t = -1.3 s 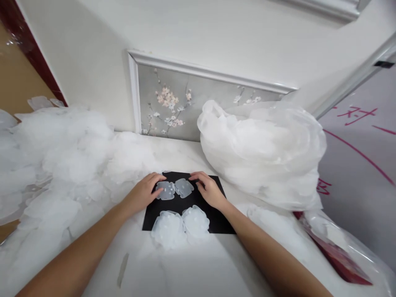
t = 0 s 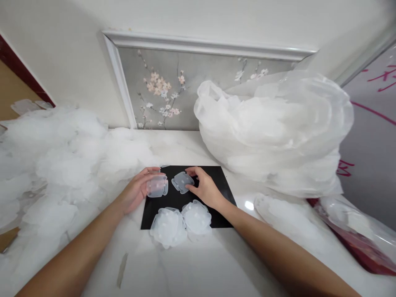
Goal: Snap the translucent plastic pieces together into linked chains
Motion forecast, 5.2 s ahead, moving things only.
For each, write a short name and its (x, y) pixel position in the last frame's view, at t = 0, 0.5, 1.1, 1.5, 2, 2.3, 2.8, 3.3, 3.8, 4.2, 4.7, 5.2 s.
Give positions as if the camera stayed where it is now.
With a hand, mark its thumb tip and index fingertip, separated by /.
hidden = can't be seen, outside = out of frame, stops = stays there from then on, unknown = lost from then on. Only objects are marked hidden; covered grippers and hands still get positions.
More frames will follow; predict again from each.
translucent plastic piece: (157, 186) (156, 182) (158, 184) (160, 187) (159, 182) (161, 183) (169, 233) (169, 233) hidden hidden hidden hidden
translucent plastic piece: (183, 182) (183, 183) (182, 186) (181, 187) (184, 182) (186, 180) (195, 221) (195, 221) hidden hidden hidden hidden
translucent plastic piece: hidden hidden hidden hidden hidden hidden hidden hidden (150, 172) (163, 189) stops
translucent plastic piece: hidden hidden hidden hidden hidden hidden hidden (152, 170) (179, 185) (185, 182) (185, 177) (182, 177)
left hand: (155, 173)/(159, 170) (148, 182)/(157, 167) (145, 194)/(160, 167) (158, 191)/(165, 173) (159, 175)/(158, 177) (155, 171)/(162, 175) (170, 213)/(174, 205) (146, 179)/(148, 183) (147, 178)/(149, 183) (157, 186)/(159, 187) (143, 194)/(163, 177) (154, 194)/(165, 189)
right hand: (188, 186)/(186, 173) (193, 181)/(190, 169) (198, 185)/(182, 179) (193, 182)/(183, 184) (190, 175)/(191, 177) (192, 173)/(191, 173) (182, 202)/(181, 194) (160, 166)/(157, 167) (183, 177)/(180, 178) (190, 173)/(186, 173) (194, 174)/(186, 169) (192, 178)/(185, 177)

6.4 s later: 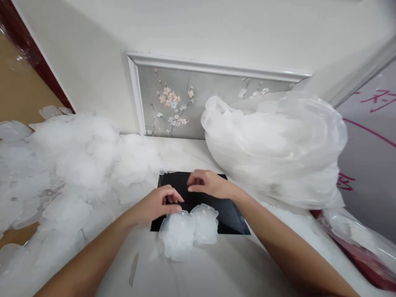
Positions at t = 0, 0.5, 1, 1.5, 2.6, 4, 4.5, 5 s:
translucent plastic piece: hidden hidden (170, 183) (169, 184) (171, 181) (178, 225) hidden hidden
translucent plastic piece: hidden (168, 173) (192, 181) (192, 183) (190, 179) (208, 228) hidden hidden
translucent plastic piece: hidden hidden hidden hidden hidden (162, 173) (162, 181) (167, 183)
left hand: (180, 209)/(183, 204) (160, 184)/(163, 176) (169, 180)/(164, 183) (166, 187)/(168, 174) (172, 189)/(175, 177) (164, 184)/(167, 178) (161, 178)/(163, 174) (164, 184)/(168, 177)
right hand: (188, 190)/(188, 187) (172, 175)/(169, 176) (193, 181)/(191, 183) (204, 166)/(192, 176) (196, 183)/(192, 184) (186, 166)/(184, 166) (191, 163)/(184, 162) (188, 183)/(190, 180)

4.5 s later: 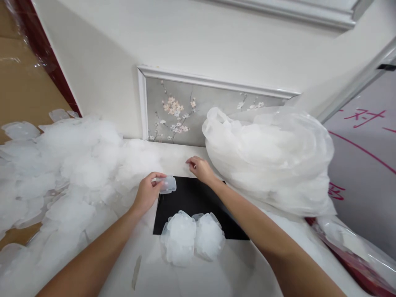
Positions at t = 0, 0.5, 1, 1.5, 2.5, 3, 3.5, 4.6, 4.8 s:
translucent plastic piece: (166, 184) (170, 186) (172, 186) (172, 186) (173, 185) (174, 185) (174, 187) (170, 182) (170, 182)
left hand: (165, 181)/(167, 178) (167, 187)/(171, 180) (170, 181)/(171, 179) (168, 189)/(171, 174) (169, 193)/(174, 171) (169, 195)/(178, 179) (174, 186)/(172, 186) (167, 184)/(171, 176) (165, 187)/(170, 176)
right hand: (193, 168)/(186, 167) (190, 187)/(192, 185) (197, 181)/(193, 176) (203, 192)/(193, 176) (206, 194)/(193, 176) (206, 195)/(192, 177) (192, 186)/(191, 187) (196, 181)/(193, 179) (197, 181)/(195, 177)

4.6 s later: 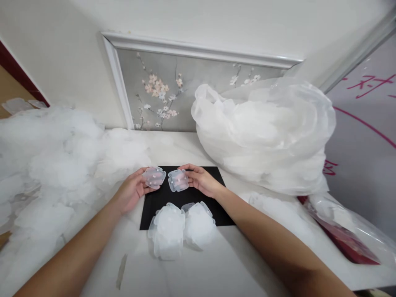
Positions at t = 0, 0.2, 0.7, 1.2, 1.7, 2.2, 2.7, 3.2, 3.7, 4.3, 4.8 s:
translucent plastic piece: (154, 177) (154, 176) (156, 177) (156, 183) (170, 218) hidden hidden hidden hidden hidden hidden
translucent plastic piece: (178, 180) (179, 178) (183, 178) (177, 181) (201, 188) hidden hidden hidden hidden hidden hidden
stack of translucent plastic pieces: (167, 231) (167, 231) (167, 231) (167, 231) (167, 231) (165, 232) (184, 170) hidden hidden hidden hidden
stack of translucent plastic pieces: (200, 225) (200, 225) (200, 225) (200, 225) (200, 225) (202, 225) (191, 167) hidden hidden hidden hidden
clump of translucent plastic pieces: hidden hidden hidden hidden hidden hidden hidden hidden hidden (105, 167) (135, 164)
left hand: (151, 179)/(155, 170) (148, 182)/(154, 169) (149, 173)/(153, 173) (157, 179)/(154, 165) (170, 205)/(171, 195) (166, 227)/(171, 207) (157, 181)/(153, 156) (148, 180)/(152, 178) (127, 175)/(131, 172) (122, 172)/(119, 164) (142, 181)/(150, 178)
right hand: (183, 173)/(180, 170) (184, 172)/(182, 168) (190, 170)/(187, 174) (185, 175)/(186, 170) (191, 186)/(185, 183) (192, 228)/(195, 212) (178, 168)/(188, 166) (206, 110)/(203, 103) (187, 108)/(178, 105) (133, 172)/(120, 164) (185, 191)/(176, 188)

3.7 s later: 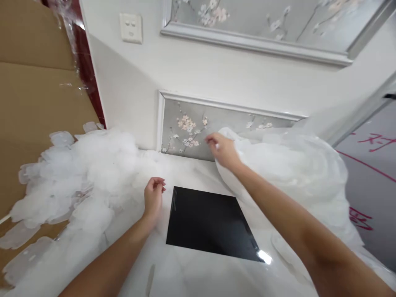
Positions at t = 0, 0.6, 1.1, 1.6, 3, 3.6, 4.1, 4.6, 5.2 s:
clump of translucent plastic pieces: hidden (146, 177) (169, 178) stops
translucent plastic piece: hidden hidden hidden (190, 194) (188, 203) (189, 204) (190, 205) (191, 208) (192, 234)
translucent plastic piece: hidden hidden (203, 205) (208, 223) (213, 204) (211, 204) (210, 206) (211, 203) (221, 242)
left hand: (163, 186)/(165, 185) (159, 183)/(159, 175) (171, 195)/(178, 194) (186, 200)/(191, 206) (191, 199)/(190, 187) (181, 209)/(191, 185) (183, 213)/(194, 187) (195, 195)/(192, 200) (201, 221)/(203, 224)
right hand: (217, 140)/(209, 137) (163, 185)/(154, 177) (208, 212)/(200, 207) (207, 221)/(209, 213) (220, 197)/(218, 197) (223, 208)/(216, 193) (219, 211)/(212, 199) (220, 197)/(216, 198) (215, 217)/(212, 217)

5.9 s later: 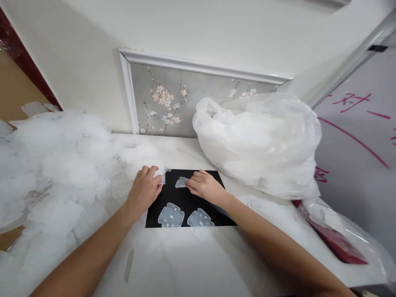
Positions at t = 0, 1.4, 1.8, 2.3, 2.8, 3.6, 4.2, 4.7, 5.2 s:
translucent plastic piece: (160, 177) (175, 186) (175, 187) (180, 192) (180, 192) (171, 183) (173, 184) (175, 185) (176, 210)
translucent plastic piece: (183, 182) (196, 185) (195, 184) (195, 185) (195, 185) (195, 185) (194, 180) (197, 178) (198, 189)
left hand: (159, 182)/(161, 185) (171, 179)/(174, 175) (173, 182)/(174, 176) (178, 186)/(179, 179) (177, 186)/(179, 180) (165, 190)/(171, 172) (171, 185)/(173, 183) (171, 180)/(173, 180) (178, 199)/(181, 201)
right hand: (186, 185)/(186, 189) (202, 184)/(199, 173) (198, 187)/(191, 180) (185, 178)/(185, 183) (208, 166)/(210, 177) (219, 181)/(199, 173) (200, 180)/(196, 182) (204, 176)/(198, 173) (203, 185)/(199, 184)

